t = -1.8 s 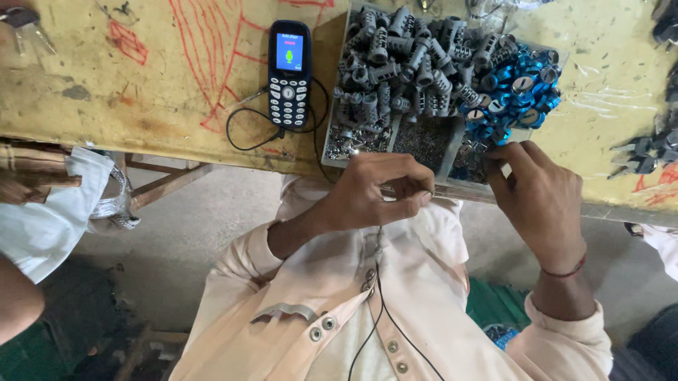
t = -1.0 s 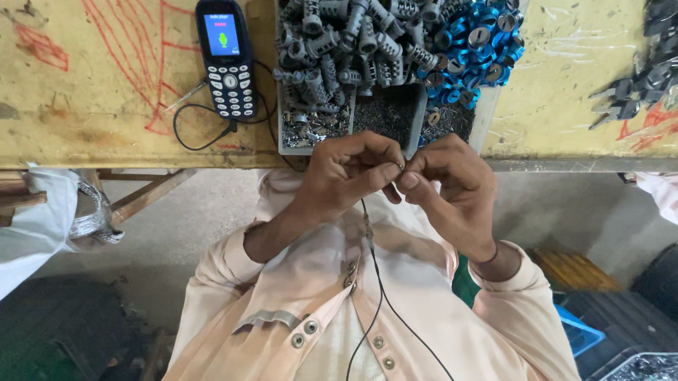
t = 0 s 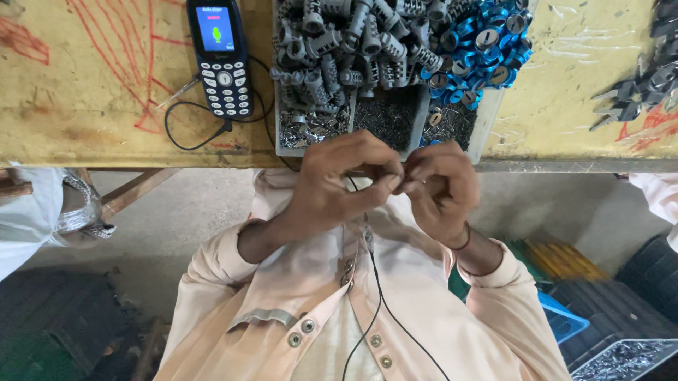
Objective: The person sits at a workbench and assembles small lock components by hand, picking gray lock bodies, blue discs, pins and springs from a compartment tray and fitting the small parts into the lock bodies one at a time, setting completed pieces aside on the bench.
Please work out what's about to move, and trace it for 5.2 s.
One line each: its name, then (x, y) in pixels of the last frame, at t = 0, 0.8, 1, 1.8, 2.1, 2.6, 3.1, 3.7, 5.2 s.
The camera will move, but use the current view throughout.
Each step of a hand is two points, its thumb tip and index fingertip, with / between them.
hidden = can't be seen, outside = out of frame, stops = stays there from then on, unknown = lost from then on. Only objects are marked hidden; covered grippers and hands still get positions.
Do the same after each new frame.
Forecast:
gray lock body (first): hidden hidden hidden (420, 144) (417, 159) (407, 162) (392, 193) (389, 197) (361, 166)
left hand: (387, 181)/(393, 167) (382, 181)/(390, 172) (375, 186)/(383, 177) (385, 168)/(390, 165) (399, 167)/(399, 163) (395, 173)/(379, 176) (378, 208)/(370, 200) (374, 183)/(367, 183) (355, 171)/(357, 151)
right hand: (406, 175)/(412, 171) (394, 191)/(398, 161) (391, 188)/(391, 164) (417, 156)/(421, 129) (422, 156)/(418, 139) (441, 181)/(436, 168) (432, 207)/(418, 193) (429, 216)/(427, 191) unknown

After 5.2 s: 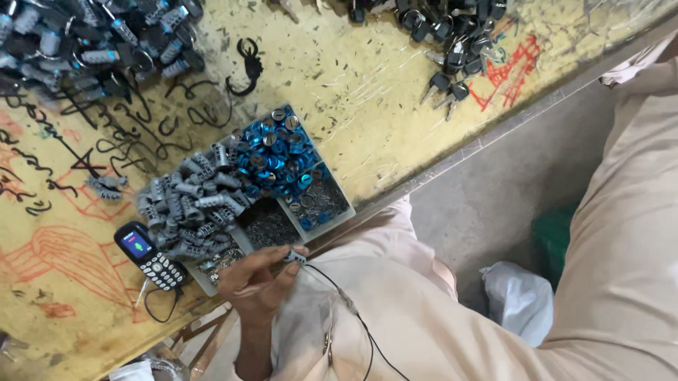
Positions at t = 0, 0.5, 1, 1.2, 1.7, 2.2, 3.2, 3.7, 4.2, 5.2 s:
gray lock body (first): (296, 257) (307, 254) (318, 252) (317, 255) (333, 252) (335, 228) (332, 226) (331, 226) (328, 227) hidden
left hand: (294, 263)/(283, 250) (308, 262)/(300, 248) (314, 261)/(305, 250) (312, 263)/(302, 252) (323, 267)/(311, 254) (300, 254)/(292, 242) (292, 250)/(301, 245) (298, 247)/(304, 249) (299, 248)/(308, 251) (316, 272)/(305, 260)

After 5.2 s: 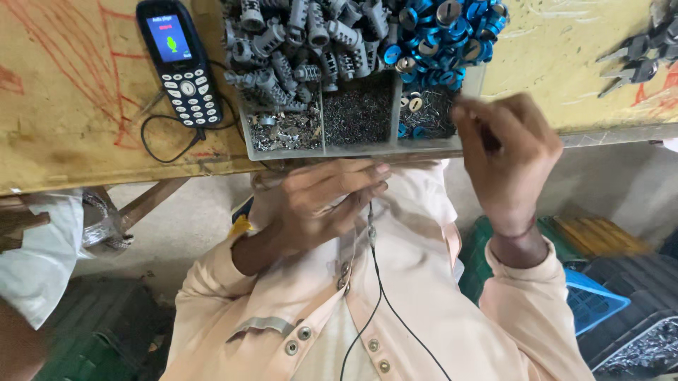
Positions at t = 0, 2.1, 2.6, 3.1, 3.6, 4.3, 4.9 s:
gray lock body (first): hidden (336, 151) (429, 100) (558, 28) (559, 37) stops
blue disc cap (first): hidden (345, 153) (436, 104) (563, 36) (561, 52) stops
black-headed keys on a ring (first): hidden (485, 138) (375, 172) (452, 130) (560, 73) stops
left hand: (377, 188)/(382, 170) (357, 158)/(360, 144) (355, 181)/(368, 163) (312, 158)/(310, 145) (291, 143)/(289, 142) (304, 138)/(289, 126) (371, 148)/(373, 131)
right hand: (440, 116)/(445, 107) (518, 106)/(519, 114) (405, 198)/(380, 161) (613, 56)/outside (382, 139)/(377, 123) (384, 112)/(390, 103) (393, 134)/(390, 131)

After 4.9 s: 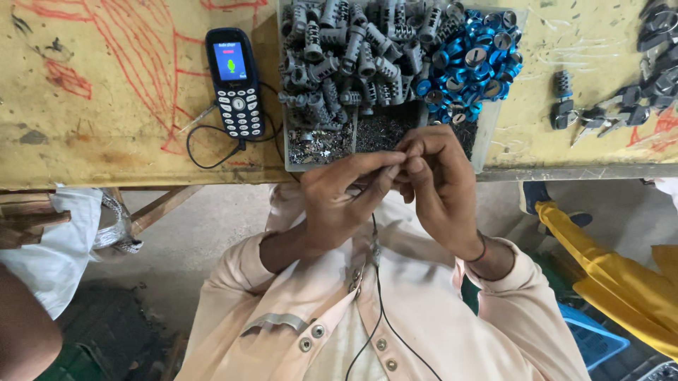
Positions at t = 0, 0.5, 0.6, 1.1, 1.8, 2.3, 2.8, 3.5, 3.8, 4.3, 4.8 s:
left hand: (395, 170)/(398, 155) (386, 173)/(389, 157) (387, 180)/(398, 160) (377, 185)/(382, 177) (347, 184)/(352, 177) (346, 166)/(350, 157) (346, 180)/(348, 172) (347, 180)/(349, 171) (351, 186)/(353, 179) (369, 208)/(372, 198) (384, 196)/(387, 192)
right hand: (414, 159)/(412, 156) (404, 161)/(404, 158) (407, 156)/(409, 152) (388, 174)/(404, 164) (438, 165)/(434, 146) (377, 195)/(387, 180) (377, 193)/(378, 178) (376, 195)/(379, 176) (377, 204)/(377, 186) (385, 212)/(386, 208) (414, 129)/(425, 103)

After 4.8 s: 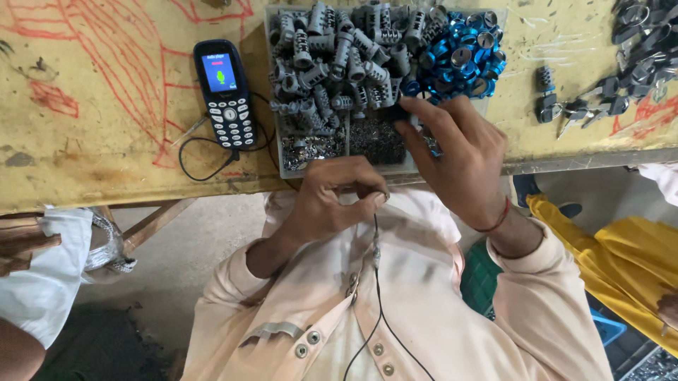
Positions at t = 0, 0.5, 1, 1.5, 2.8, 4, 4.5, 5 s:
gray lock body (second): hidden hidden (393, 172) (397, 177) hidden (408, 198) (379, 213) (392, 201)
blue disc cap (second): hidden hidden hidden hidden hidden (417, 198) (381, 214) (398, 202)
black-headed keys on a ring (second): (575, 112) (575, 112) (575, 112) (575, 112) (575, 112) (575, 112) (575, 112) (553, 129)
left hand: (378, 197)/(380, 193) (382, 195)/(385, 189) (379, 196)/(382, 192) (383, 190)/(377, 189) (392, 210)/(394, 199) (387, 219)/(400, 205) (374, 206)/(386, 192) (396, 208)/(405, 193)
right hand: (402, 130)/(411, 104) (390, 103)/(409, 84) (404, 180)/(408, 159) (411, 176)/(396, 161) (452, 124)/(460, 119) (433, 203)/(418, 187) (385, 216)/(378, 169) (535, 144)/(558, 123)

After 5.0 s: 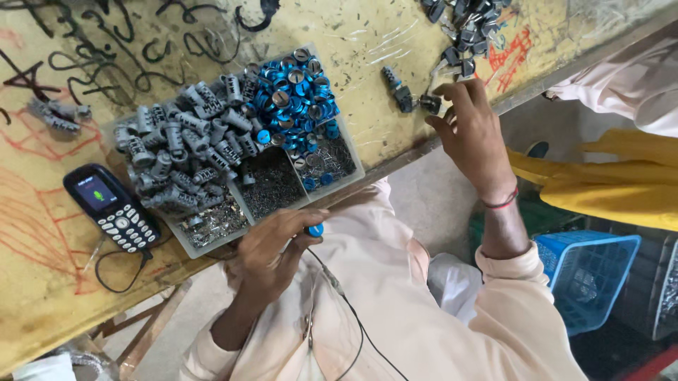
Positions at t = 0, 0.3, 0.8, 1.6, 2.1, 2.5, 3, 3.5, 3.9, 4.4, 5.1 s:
gray lock body (second): (308, 230) (314, 226) (327, 230) (319, 211) (332, 217) (342, 222) (316, 229) (314, 230) (313, 231) (310, 232) hidden
blue disc cap (second): (315, 229) (320, 225) (334, 229) (326, 210) (337, 221) (349, 219) (327, 227) (342, 251) (331, 240) (316, 227) hidden
black-headed keys on a ring (second): (432, 104) (429, 109) (415, 114) (355, 202) (355, 209) (355, 214) (360, 216) (364, 217) (368, 218) (363, 214) hidden
left hand: (318, 234)/(315, 219) (319, 232)/(319, 213) (336, 241)/(333, 222) (321, 224)/(317, 195) (326, 235)/(323, 218) (349, 228)/(331, 208) (329, 236)/(329, 214) (337, 254)/(346, 237) (334, 247)/(322, 221) (314, 231)/(302, 211) (234, 228)/(226, 223)
right hand: (429, 121)/(435, 96) (418, 112)/(423, 94) (449, 83)/(451, 63) (361, 195)/(352, 190) (369, 216)/(314, 192) (369, 204)/(329, 179) (351, 223)/(334, 215) (354, 259)/(336, 242) (334, 241)/(345, 216) (335, 214)/(332, 181) (396, 106)/(388, 92)

